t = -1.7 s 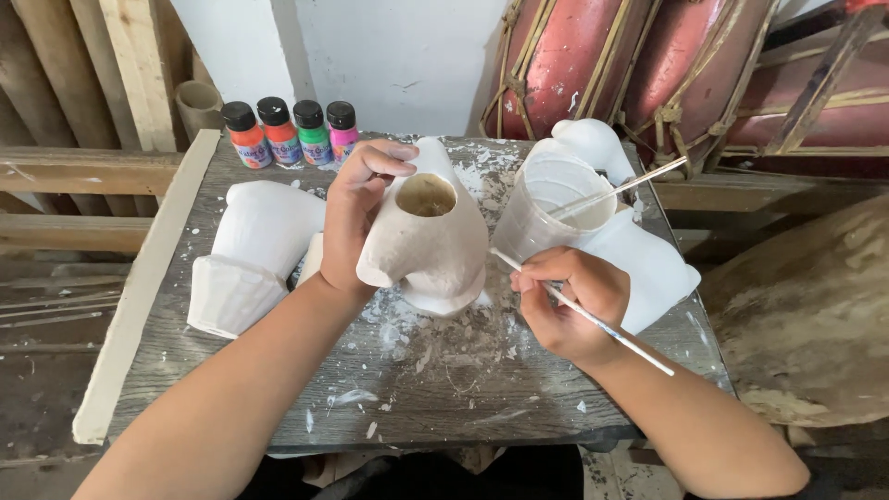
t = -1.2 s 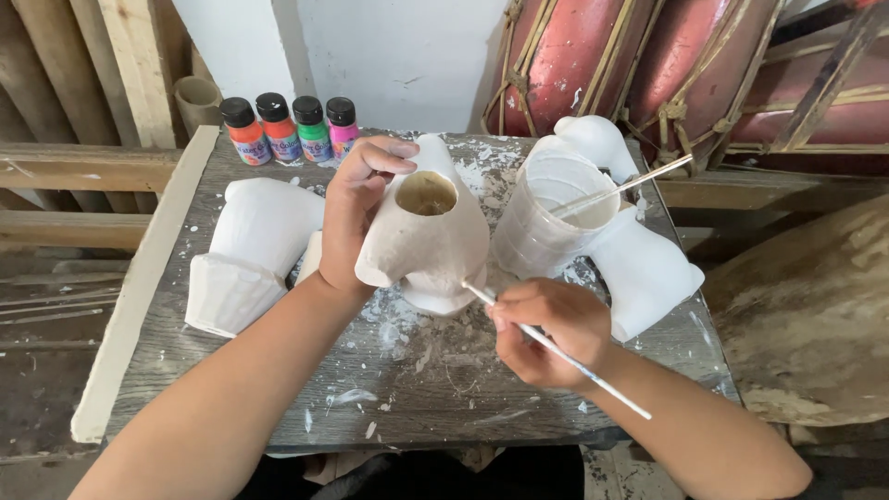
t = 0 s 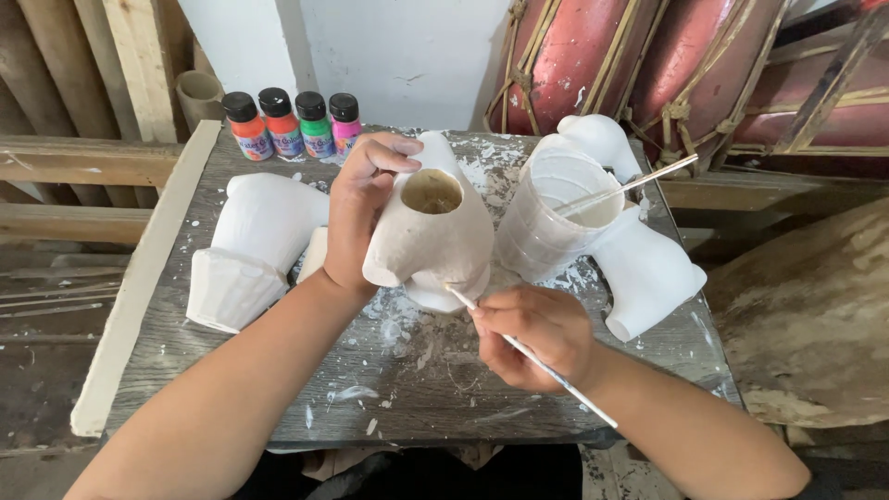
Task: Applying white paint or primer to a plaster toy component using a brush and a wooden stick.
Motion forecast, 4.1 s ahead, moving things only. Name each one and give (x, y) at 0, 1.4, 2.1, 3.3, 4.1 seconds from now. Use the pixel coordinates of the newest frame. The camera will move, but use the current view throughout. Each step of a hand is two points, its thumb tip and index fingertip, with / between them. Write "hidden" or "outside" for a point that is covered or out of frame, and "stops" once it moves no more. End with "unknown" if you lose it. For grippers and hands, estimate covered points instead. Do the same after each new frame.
right hand: (483, 323)/(473, 322) (491, 326)/(483, 326) (499, 317)/(487, 312) (485, 312)/(477, 318) (490, 327)/(484, 337)

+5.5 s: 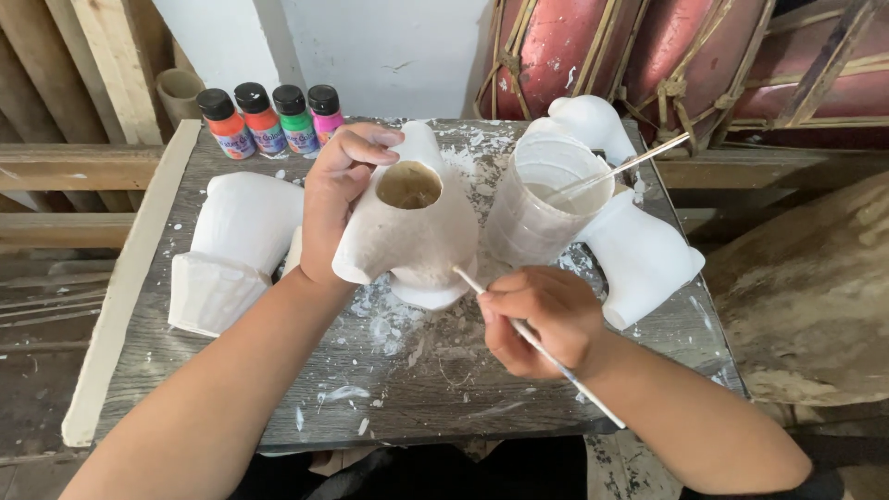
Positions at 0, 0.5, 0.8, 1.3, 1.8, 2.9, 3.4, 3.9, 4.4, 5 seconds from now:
thin white paintbrush: (539, 347) (532, 355) (531, 350) (524, 362) (566, 322) (590, 303) (554, 333) (540, 350) (552, 347) (603, 337)
left hand: (361, 171)/(385, 171) (364, 167)/(389, 169) (361, 166)/(392, 170) (360, 168)/(385, 171) (392, 173)/(399, 152) (365, 188)/(386, 147) (367, 185)/(389, 143) (367, 184)/(385, 146) (371, 182)/(374, 170) (368, 159)/(394, 207)
right hand: (493, 303)/(482, 307) (486, 314)/(478, 312) (492, 306)/(484, 312) (478, 320)/(476, 326) (527, 271)/(541, 258) (528, 265)/(526, 254) (498, 298)/(488, 285) (487, 317)/(474, 307) (497, 314)/(482, 302) (530, 294)/(523, 284)

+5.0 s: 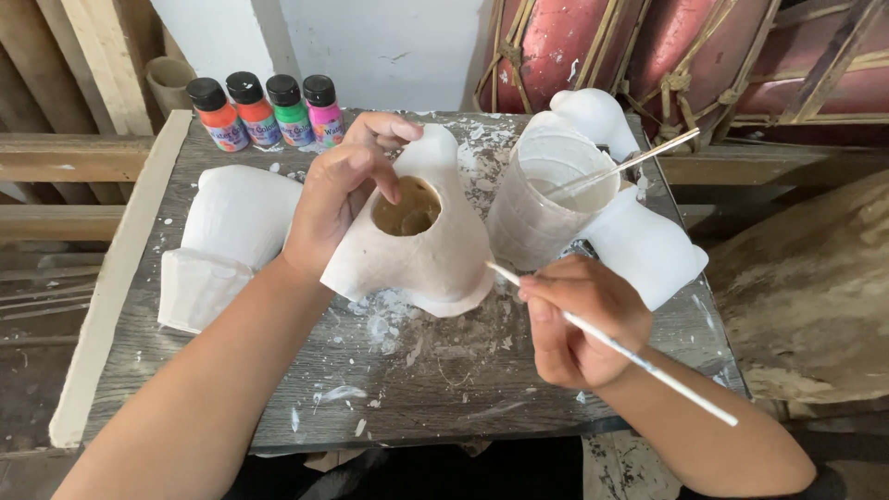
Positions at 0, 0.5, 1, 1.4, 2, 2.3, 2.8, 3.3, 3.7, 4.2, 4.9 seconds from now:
thin white paintbrush: (611, 343) (589, 357) (665, 272) (631, 152) (588, 161) (557, 195) (560, 199) (562, 202) (559, 201) (557, 204) (553, 208)
left hand: (367, 154)/(393, 205) (368, 143)/(373, 202) (367, 135)/(372, 196) (366, 131)/(373, 194) (359, 125)/(367, 191) (359, 127)/(372, 190) (360, 126)/(368, 189) (359, 130)/(401, 158) (359, 129)/(397, 162) (361, 130)/(408, 133) (359, 130)/(410, 136)
right hand: (536, 297)/(528, 287) (526, 315)/(503, 306) (599, 242)/(594, 227) (564, 178)/(609, 136) (565, 178)/(586, 133) (558, 186)/(553, 178) (559, 186)/(559, 191) (561, 180)/(565, 188) (558, 184)/(560, 192) (549, 194)/(554, 191) (549, 185)/(547, 185)

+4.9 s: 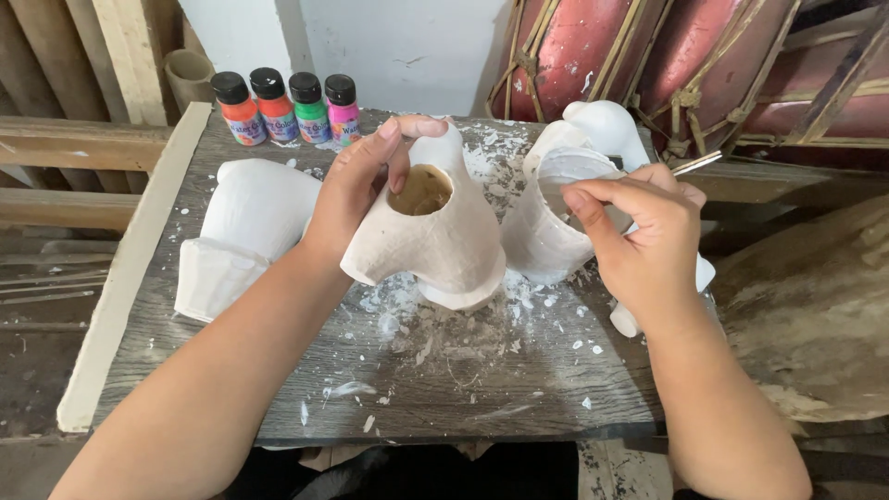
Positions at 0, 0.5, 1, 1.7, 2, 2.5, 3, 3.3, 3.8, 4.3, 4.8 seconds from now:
thin white paintbrush: (572, 214) (580, 208) (715, 192) (600, 325) (609, 343) (584, 343) (573, 350) (629, 296) (628, 162) (582, 186) (591, 202)
left hand: (391, 128)/(438, 137) (390, 125)/(422, 173) (393, 127)/(439, 128) (394, 125)/(440, 130) (395, 124)/(436, 149) (393, 124)/(440, 138) (392, 123)/(432, 152) (392, 124)/(438, 131) (390, 122)/(391, 188) (391, 122)/(439, 136) (391, 122)/(436, 134)
right hand: (570, 191)/(568, 191) (589, 184)/(585, 188) (854, 164)/(814, 160) (591, 313)/(608, 284) (625, 354)/(570, 332) (595, 351)/(549, 331) (561, 361)/(535, 338) (613, 295)/(632, 275) (600, 183)/(612, 171) (594, 172)/(591, 169) (589, 209)/(572, 200)

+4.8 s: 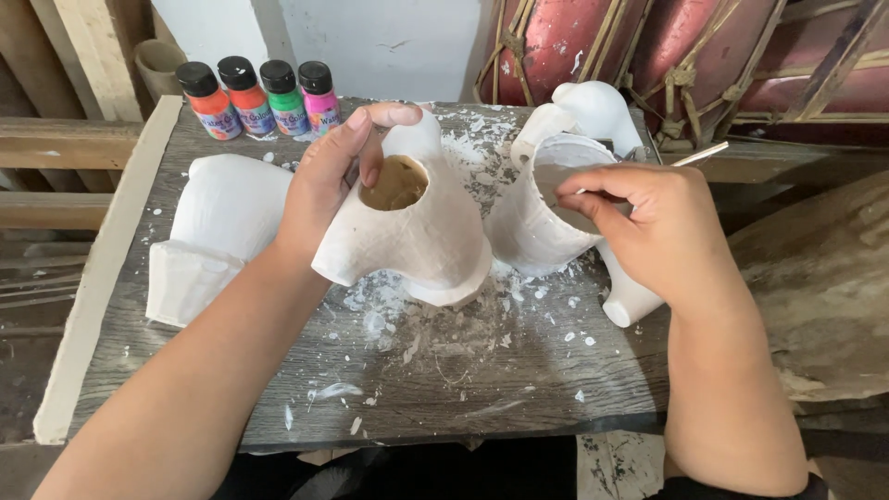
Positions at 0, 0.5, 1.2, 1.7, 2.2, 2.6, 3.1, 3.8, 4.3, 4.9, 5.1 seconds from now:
thin white paintbrush: (579, 193) (572, 190) (578, 192) (578, 196) (657, 147) (690, 150) (642, 271) (540, 312) (536, 339) (537, 336) (569, 347)
left hand: (362, 114)/(413, 126) (362, 114)/(398, 156) (362, 114)/(412, 128) (362, 116)/(396, 162) (365, 114)/(413, 138) (364, 114)/(413, 132) (364, 115)/(412, 139) (365, 114)/(408, 142) (367, 116)/(421, 124) (368, 117)/(419, 117) (365, 115)/(417, 117)
right hand: (578, 200)/(560, 191) (573, 192)/(559, 184) (578, 199)/(562, 188) (578, 203)/(558, 191) (731, 124)/(729, 127) (801, 127)/(800, 126) (670, 262)/(749, 195) (516, 318)/(499, 314) (491, 323)/(489, 338) (482, 315)/(487, 331) (508, 324)/(512, 330)

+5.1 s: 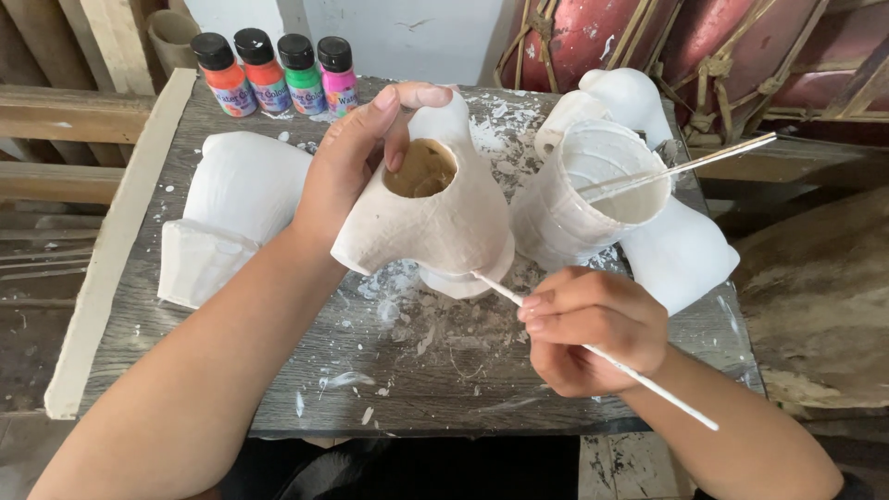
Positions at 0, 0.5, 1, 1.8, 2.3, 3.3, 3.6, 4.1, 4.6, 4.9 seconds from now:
thin white paintbrush: (594, 350) (583, 355) (577, 357) (546, 358) (609, 350) (584, 352) (547, 380) (550, 377) (624, 306) (564, 371)
left hand: (388, 94)/(442, 98) (388, 96)/(441, 100) (389, 98)/(442, 98) (386, 95)/(441, 108) (385, 95)/(409, 159) (390, 94)/(443, 98) (388, 95)/(441, 114) (388, 94)/(428, 136) (389, 92)/(421, 145) (388, 94)/(398, 164)
right hand: (531, 323)/(534, 329) (515, 334)/(521, 330) (511, 335)/(517, 333) (496, 339)/(495, 342) (553, 308)/(557, 312) (538, 313)/(539, 312) (504, 344)/(510, 360) (511, 345)/(513, 354) (566, 265)/(567, 283) (519, 345)/(520, 354)

